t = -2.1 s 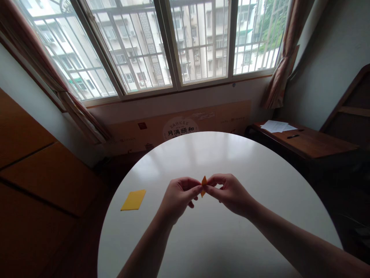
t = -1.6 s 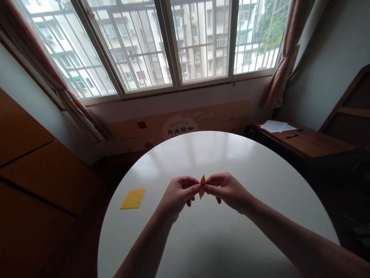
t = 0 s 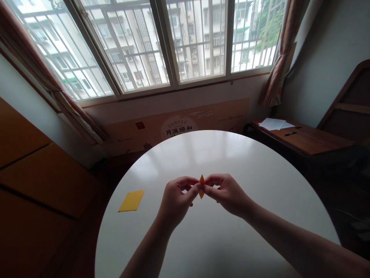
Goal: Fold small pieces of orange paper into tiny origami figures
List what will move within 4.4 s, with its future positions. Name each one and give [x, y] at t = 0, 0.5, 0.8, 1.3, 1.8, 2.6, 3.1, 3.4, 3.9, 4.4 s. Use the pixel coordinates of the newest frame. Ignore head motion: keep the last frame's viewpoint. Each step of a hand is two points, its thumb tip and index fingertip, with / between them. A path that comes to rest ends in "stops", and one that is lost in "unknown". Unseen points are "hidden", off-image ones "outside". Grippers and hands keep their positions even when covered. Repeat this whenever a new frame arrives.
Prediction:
small orange origami figure: [202, 186] [202, 186] [202, 189] [199, 185] [202, 182] [202, 179] [200, 177] stops
left hand: [203, 185]/[202, 186] [199, 178]/[201, 185] [203, 182]/[203, 185] [200, 177]/[199, 181] [203, 182]/[203, 185] [200, 183]/[202, 187] [198, 179]/[200, 185] [198, 179]/[200, 185] [197, 180]/[199, 185] [192, 183]/[195, 186]
right hand: [200, 188]/[198, 193] [200, 186]/[199, 191] [199, 188]/[199, 195] [199, 185]/[196, 187] [202, 180]/[201, 185] [201, 180]/[201, 183] [199, 180]/[198, 182] [198, 178]/[198, 184] [197, 180]/[199, 185] [198, 180]/[199, 182]

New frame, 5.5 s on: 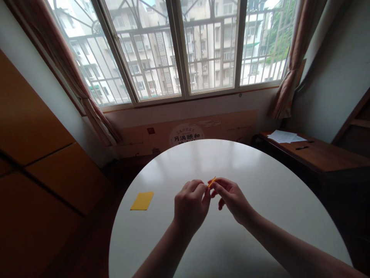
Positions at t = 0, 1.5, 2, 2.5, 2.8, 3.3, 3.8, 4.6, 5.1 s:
left hand: [206, 188]/[208, 193] [206, 188]/[206, 184] [206, 187]/[209, 183] [205, 187]/[209, 186] stops
right hand: [212, 184]/[209, 187] [210, 188]/[206, 187] [210, 189]/[206, 187] [210, 190]/[205, 186] stops

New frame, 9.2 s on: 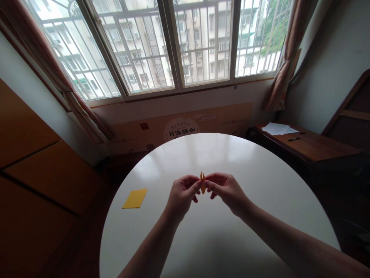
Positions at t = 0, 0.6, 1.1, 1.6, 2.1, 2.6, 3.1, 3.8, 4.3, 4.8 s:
small orange origami figure: [203, 183] [203, 184] [203, 183] [203, 188] [204, 189] [203, 193] stops
left hand: [205, 181]/[204, 184] [205, 182]/[203, 185] [203, 181]/[202, 185] [203, 182]/[202, 184] [205, 182]/[204, 185] [203, 183]/[203, 187] [198, 178]/[197, 179] [195, 177]/[194, 179] [203, 187]/[203, 189] [202, 184]/[202, 187]
right hand: [203, 184]/[202, 184] [203, 182]/[200, 183] [201, 184]/[201, 185] [199, 189]/[202, 191] [201, 188]/[202, 193] [202, 190]/[200, 194] stops

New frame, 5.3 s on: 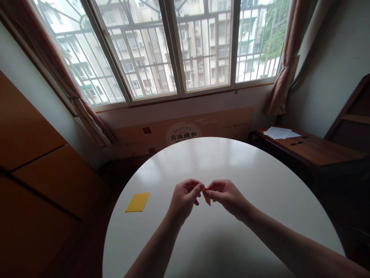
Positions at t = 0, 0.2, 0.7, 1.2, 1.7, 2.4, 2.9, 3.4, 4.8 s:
small orange origami figure: [206, 196] [207, 190] [206, 185] [206, 185] [204, 180] [204, 180] [206, 178] [205, 180] [204, 183]
right hand: [203, 193]/[204, 197] [206, 187]/[207, 191] [205, 185]/[205, 188] [205, 186]/[204, 189] [202, 188]/[202, 192] [202, 188]/[203, 191] [203, 186]/[202, 189] [203, 187]/[203, 190] [204, 192]/[204, 194]

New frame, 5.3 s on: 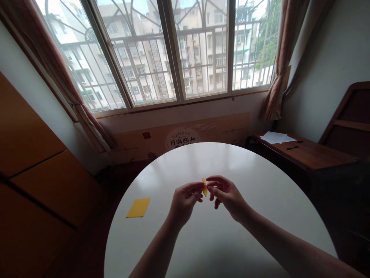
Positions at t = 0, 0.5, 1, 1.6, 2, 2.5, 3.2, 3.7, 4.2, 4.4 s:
right hand: [208, 189]/[206, 183] [206, 190]/[204, 187] [207, 189]/[205, 187] [206, 192]/[205, 188] [206, 193]/[205, 188] [207, 192]/[205, 190] stops

